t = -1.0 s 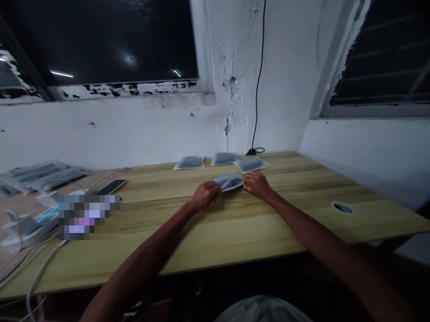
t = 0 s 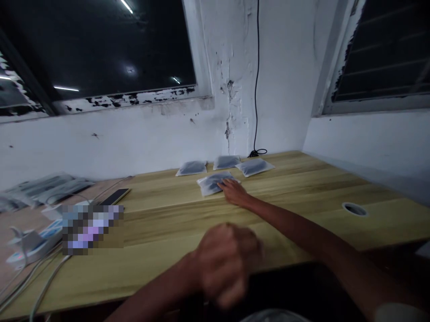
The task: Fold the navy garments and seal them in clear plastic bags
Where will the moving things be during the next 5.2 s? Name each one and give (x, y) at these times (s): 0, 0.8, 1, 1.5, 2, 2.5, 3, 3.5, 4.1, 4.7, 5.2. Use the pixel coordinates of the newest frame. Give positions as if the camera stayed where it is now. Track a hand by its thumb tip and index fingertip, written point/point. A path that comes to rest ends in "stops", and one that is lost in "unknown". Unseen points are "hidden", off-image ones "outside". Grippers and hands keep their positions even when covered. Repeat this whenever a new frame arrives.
frosted plastic bag with dark garment: (216, 183) (217, 176) (212, 177) (201, 180) stops
frosted plastic zip bag: (255, 166) (254, 173) (250, 181) (248, 183) (247, 183) (240, 182) (238, 184) (245, 186) (246, 187) (232, 183) (242, 174)
navy garment: hidden hidden hidden hidden hidden hidden (239, 187) (235, 191) (241, 194) (253, 175) (238, 194)
left hand: (242, 234)/(247, 226) (229, 194)/(228, 184) (220, 191)/(218, 186) (232, 200)/(232, 193) (234, 201)/(236, 198) (224, 196)/(226, 196) (229, 197)/(227, 193) (228, 191)/(229, 193) (235, 195)/(236, 194) (228, 188)/(227, 188) (228, 183)/(232, 188)
right hand: (225, 194)/(218, 184) (246, 190)/(240, 185) (241, 198)/(234, 194) (238, 198)/(237, 199) (239, 200)/(238, 200) (260, 188)/(260, 187) (250, 188)/(258, 189) (238, 196)/(236, 196) (244, 197)/(242, 194) (259, 168)/(258, 169) (244, 180)/(240, 181)

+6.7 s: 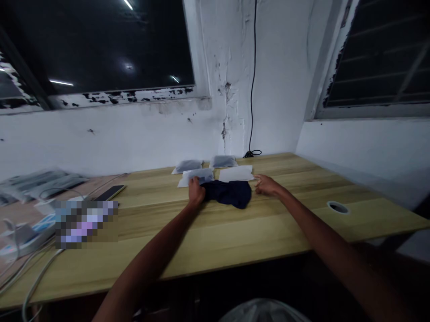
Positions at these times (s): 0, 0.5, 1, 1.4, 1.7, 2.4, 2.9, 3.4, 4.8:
navy garment: (227, 192) (221, 194) (235, 190) (232, 191) (233, 192) (228, 200) (228, 212) (227, 211) (241, 231)
left hand: (200, 188)/(202, 179) (227, 199)/(231, 184) (208, 192)/(212, 188) (203, 200)/(216, 191) (200, 199)/(206, 195) (204, 200)/(206, 198) (202, 178)/(197, 178) (203, 191)/(198, 182) (193, 260)/(205, 246)
right hand: (255, 190)/(250, 177) (234, 197)/(229, 182) (266, 186)/(256, 171) (259, 191)/(244, 178) (265, 188)/(253, 186) (257, 195)/(252, 194) (253, 190)/(251, 189) (229, 209)/(223, 200) (300, 241)/(291, 237)

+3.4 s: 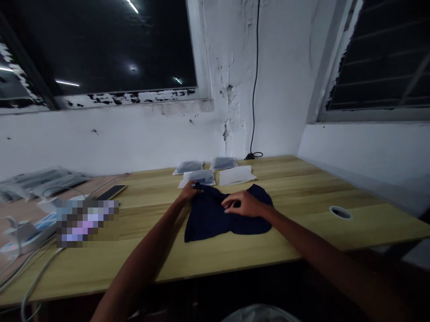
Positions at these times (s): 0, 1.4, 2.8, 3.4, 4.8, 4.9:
frosted plastic zip bag: (236, 174) (236, 174) (236, 174) (236, 174) (248, 190) (249, 192)
navy garment: (227, 213) (241, 234) (243, 226) (238, 233) (237, 183) (224, 212)
left hand: (204, 192)/(199, 184) (191, 263)/(204, 249) (205, 243)/(221, 231) (226, 234)/(233, 229) unknown
right hand: (229, 211)/(223, 202) (301, 246)/(292, 242) (276, 205)/(281, 207) (237, 236)/(227, 228) (245, 191)/(238, 183) (234, 213)/(219, 217)

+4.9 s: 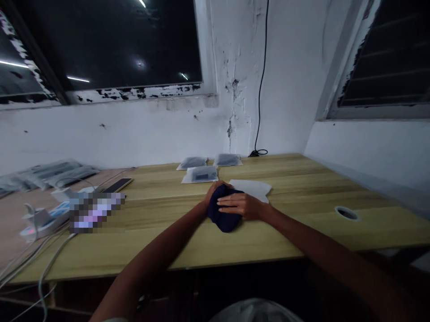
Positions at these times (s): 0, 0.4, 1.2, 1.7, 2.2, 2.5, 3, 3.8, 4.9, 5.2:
frosted plastic zip bag: (251, 189) (242, 182) (243, 184) (233, 186) (229, 184) (226, 184) (224, 184) (239, 178) stops
navy garment: (226, 207) (231, 199) (236, 194) (233, 192) (234, 185) hidden hidden hidden hidden hidden
left hand: (228, 192)/(232, 191) (227, 190)/(233, 183) (232, 197)/(238, 194) (222, 190)/(225, 185) (231, 196)/(235, 191) (229, 195)/(232, 192) (239, 198)/(239, 196) (221, 189)/(224, 188) (217, 188)/(220, 180) (223, 190)/(225, 189)
right hand: (235, 210)/(220, 212) (244, 201)/(227, 196) (237, 195)/(235, 194) (238, 194)/(234, 182) (242, 195)/(241, 185) (242, 195)/(238, 195) (241, 195)/(241, 198) (247, 190)/(246, 186) (242, 192)/(241, 191) (242, 192)/(238, 189)

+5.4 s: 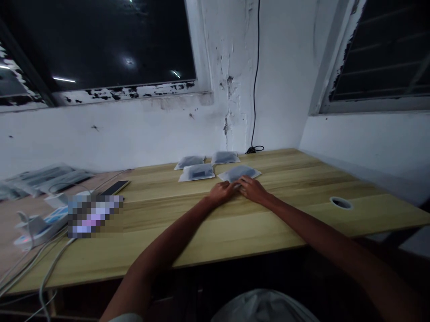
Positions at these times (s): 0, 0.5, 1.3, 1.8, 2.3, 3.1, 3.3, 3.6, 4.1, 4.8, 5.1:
frosted plastic zip bag: (239, 174) (238, 176) (237, 178) (237, 178) (241, 181) (229, 180) (247, 168) stops
navy garment: hidden hidden (236, 179) (237, 188) (242, 189) (248, 176) (247, 180) (245, 185) (245, 190) (247, 190) (242, 190)
left hand: (232, 191)/(234, 188) (236, 193)/(238, 192) (227, 186)/(225, 183) (231, 191)/(233, 189) (232, 187)/(235, 187) (223, 184)/(223, 184) (228, 184)/(228, 186) (242, 192)/(239, 180) (248, 204)/(243, 194) (230, 194)/(231, 186) (237, 204)/(238, 194)
right hand: (239, 189)/(235, 186) (239, 189)/(240, 192) (252, 180)/(251, 179) (241, 189)/(235, 184) (245, 193)/(244, 188) (253, 173)/(250, 174) unknown

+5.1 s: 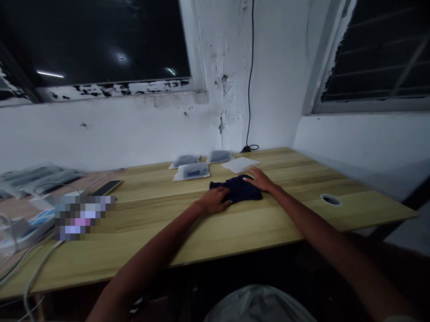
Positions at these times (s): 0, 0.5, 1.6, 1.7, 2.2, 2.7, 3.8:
navy garment: (236, 189) (229, 190) (234, 190) (233, 195) (234, 202) (233, 203) (229, 187)
left hand: (231, 202)/(232, 193) (232, 202)/(234, 191) (205, 186)/(209, 185) (207, 186)/(209, 184) (202, 175)/(200, 171) (219, 182)/(219, 189) (206, 208)/(211, 201)
right hand: (244, 179)/(244, 172) (233, 193)/(228, 181) (259, 183)/(257, 183) (258, 183)/(256, 183) (253, 173)/(257, 165) (233, 203)/(224, 198) (261, 204)/(248, 192)

